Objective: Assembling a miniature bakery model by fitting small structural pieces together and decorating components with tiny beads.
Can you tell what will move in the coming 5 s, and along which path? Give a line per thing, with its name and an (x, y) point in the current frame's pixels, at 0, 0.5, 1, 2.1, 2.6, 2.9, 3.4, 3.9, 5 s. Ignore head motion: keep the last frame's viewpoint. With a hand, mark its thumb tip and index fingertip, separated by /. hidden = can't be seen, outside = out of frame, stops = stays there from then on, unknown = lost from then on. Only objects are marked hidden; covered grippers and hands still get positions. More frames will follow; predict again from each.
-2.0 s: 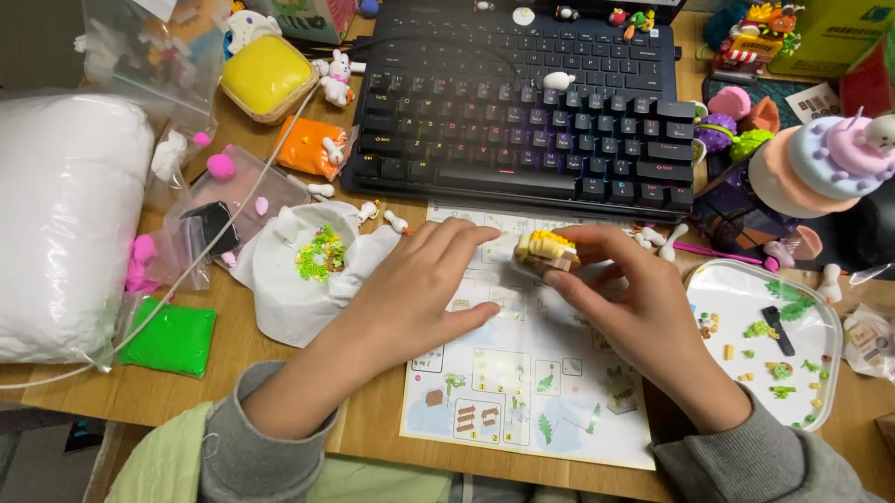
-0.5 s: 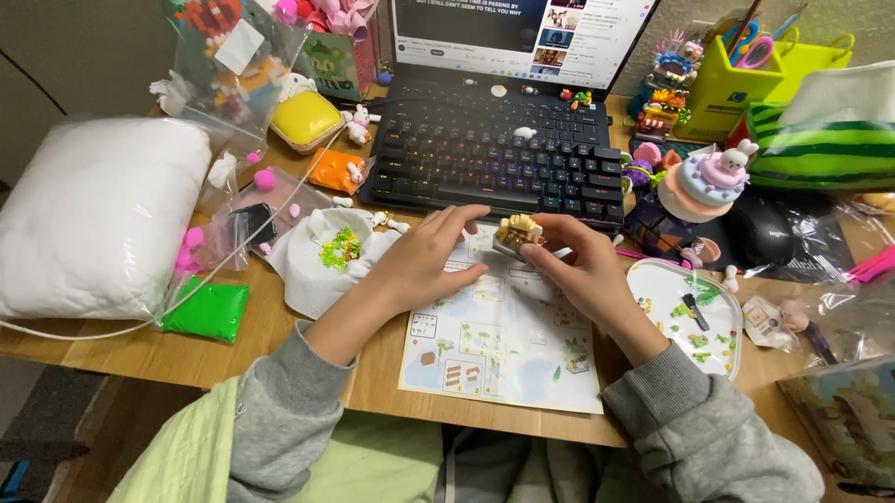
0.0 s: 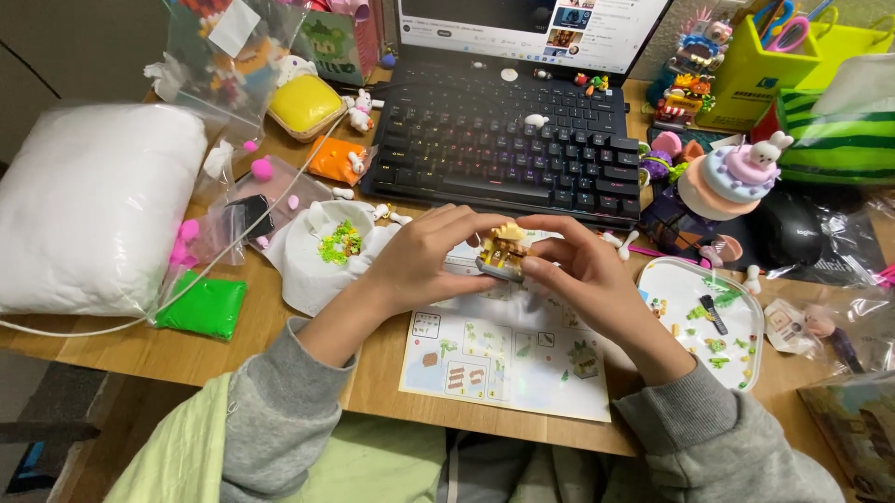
miniature yellow brick bakery model: (503, 251) (498, 249) (507, 255) (516, 230) (521, 226) (521, 229) (518, 213) (510, 209) (499, 201)
left hand: (499, 280)/(510, 221) (496, 282)/(494, 214) (514, 293)/(504, 223) (506, 261)/(488, 184) (499, 248)/(501, 228) (497, 252)/(499, 229) (497, 240)/(498, 213) (484, 219)/(504, 214) (474, 215)/(486, 210)
right hand: (522, 268)/(517, 222) (549, 259)/(530, 226) (537, 280)/(499, 262) (534, 261)/(500, 226) (534, 258)/(509, 227) (531, 264)/(506, 233) (535, 264)/(509, 230) (547, 246)/(535, 234) (683, 247)/(666, 247)

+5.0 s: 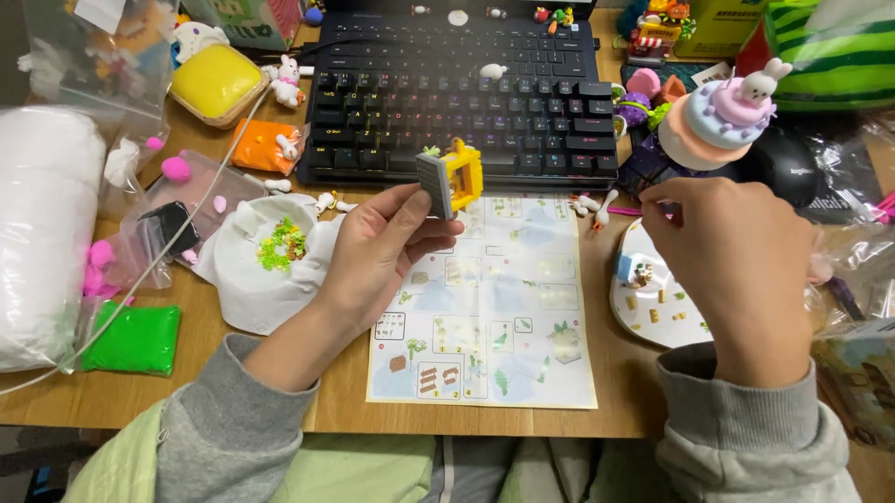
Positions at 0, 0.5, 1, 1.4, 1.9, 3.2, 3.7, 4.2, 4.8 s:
miniature yellow brick bakery model: (450, 179) (449, 181) (446, 171) (462, 190) (466, 195) (460, 193) stops
thin pink craft tool: (625, 211) (634, 184) (644, 156) (547, 201) (542, 233) (507, 229) (509, 239) (510, 243) (513, 244)
left hand: (421, 200)/(438, 190) (415, 202)/(440, 190) (407, 194)/(434, 185) (422, 210)/(435, 212) (427, 215)/(454, 211) (432, 219)/(457, 201) stops
right hand: (666, 208)/(648, 209) (637, 212)/(621, 214) (656, 166)/(667, 165) (621, 241)/(591, 171) (622, 188)/(539, 247) (492, 221)/(483, 204) (490, 226)/(484, 210) (491, 232)/(485, 212) (491, 237)/(484, 218)

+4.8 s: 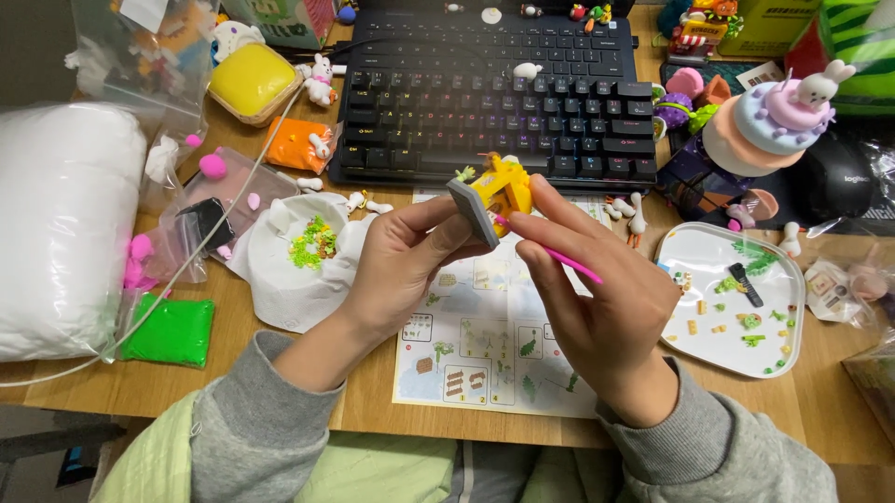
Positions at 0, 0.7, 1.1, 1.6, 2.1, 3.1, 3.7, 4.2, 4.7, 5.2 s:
miniature yellow brick bakery model: (491, 197) (494, 196) (495, 202) (487, 199) (476, 180) (479, 191) (479, 199) stops
thin pink craft tool: (554, 253) (537, 215) (541, 217) (540, 220) (637, 220) (535, 234) (541, 233) (536, 236) (539, 242) (536, 245)
left hand: (467, 221)/(490, 202) (460, 239)/(470, 229) (455, 249)/(475, 243) (456, 217)/(440, 174) (465, 216)/(470, 166) (471, 223)/(484, 197) (472, 235)/(480, 204) (475, 238)/(478, 207) (476, 242)/(479, 206) (479, 247)/(480, 205)
right hand: (526, 242)/(519, 223) (533, 230)/(512, 221) (538, 229)/(515, 241) (522, 230)/(501, 208) (618, 203)/(560, 189) (517, 230)/(512, 220) (522, 230)/(518, 218) (514, 232)/(510, 227) (514, 239)/(511, 232) (512, 241)/(509, 233)

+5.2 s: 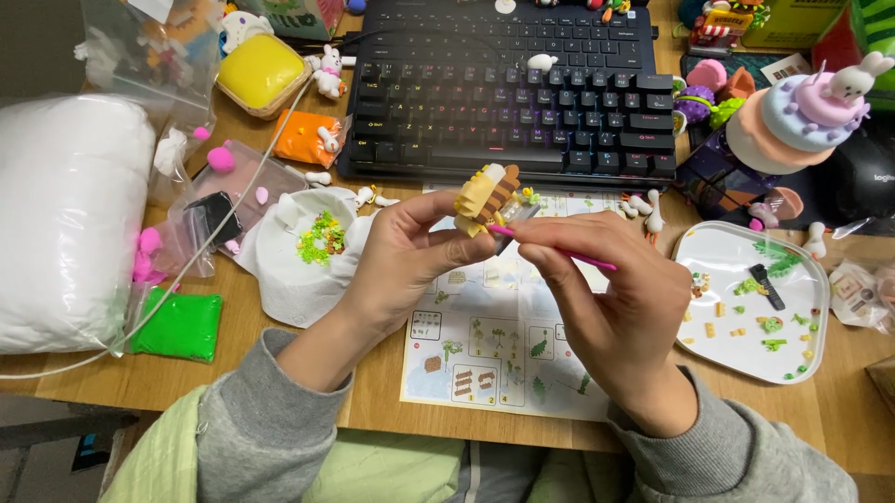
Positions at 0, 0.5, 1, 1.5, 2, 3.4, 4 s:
miniature yellow brick bakery model: (492, 203) (493, 203) (496, 208) (500, 226) (503, 226) (530, 232) (518, 252)
thin pink craft tool: (557, 249) (621, 237) (792, 192) (768, 212) (752, 226) (706, 253) (706, 253)
left hand: (493, 247)/(494, 204) (485, 241)/(495, 199) (476, 232)/(497, 204) (482, 242)/(488, 201) (480, 239)/(489, 201) (497, 271)/(510, 206) (500, 266)/(529, 230)
right hand: (529, 242)/(526, 234) (606, 228)/(604, 221) (763, 182)/(820, 186) (800, 205)/(790, 207) (790, 235)/(766, 215) (542, 279)/(544, 203) (512, 291)/(533, 221)

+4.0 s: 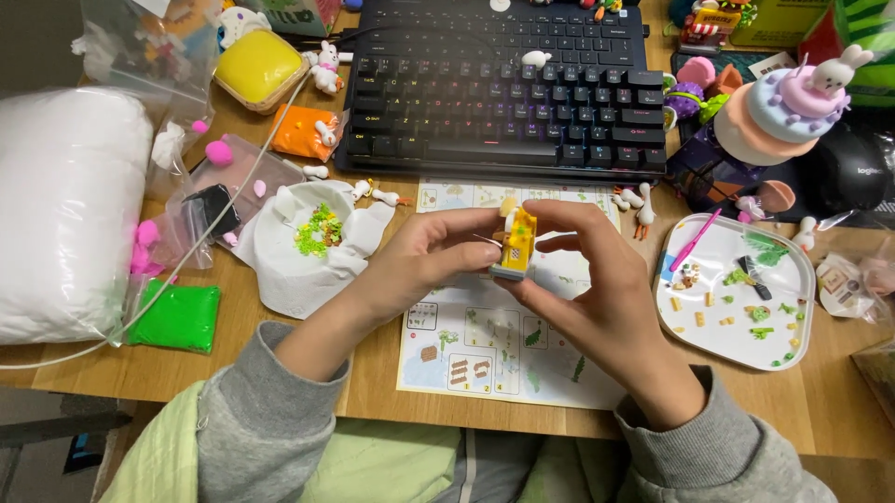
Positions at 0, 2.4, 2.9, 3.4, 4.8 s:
miniature yellow brick bakery model: (513, 240) (502, 255) (502, 255) (502, 255) (537, 278)
printed instruction sheet: (513, 293) (513, 293) (513, 293) (513, 293) (500, 337)
right hand: (508, 276)/(528, 207) (616, 335)/(618, 330) (582, 367)/(578, 360) (527, 306)/(542, 265) (550, 303)/(548, 250)

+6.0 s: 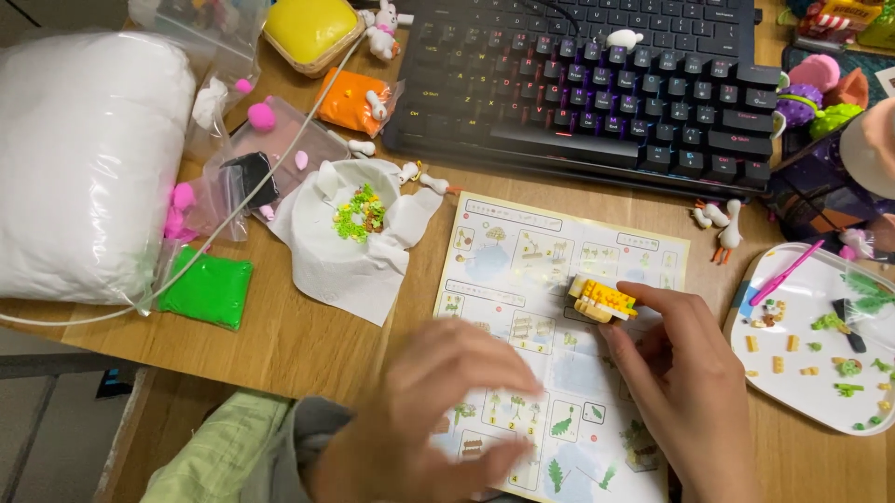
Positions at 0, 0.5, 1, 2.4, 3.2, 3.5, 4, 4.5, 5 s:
miniature yellow brick bakery model: (600, 300) (603, 301) (610, 303) (619, 325) (613, 284) (612, 227) (609, 204) stops
printed instruction sheet: (551, 347) (551, 347) (551, 347) (528, 344) (530, 345) (524, 373) (528, 372) (528, 372) (527, 353)
right hand: (613, 335)/(622, 293) (614, 336)/(624, 291) (624, 337)/(632, 298) (640, 357)/(641, 321) (625, 315)/(632, 280) (617, 258)/(640, 229) (610, 230)/(633, 197) (608, 315)/(624, 282) (561, 334)/(582, 276)

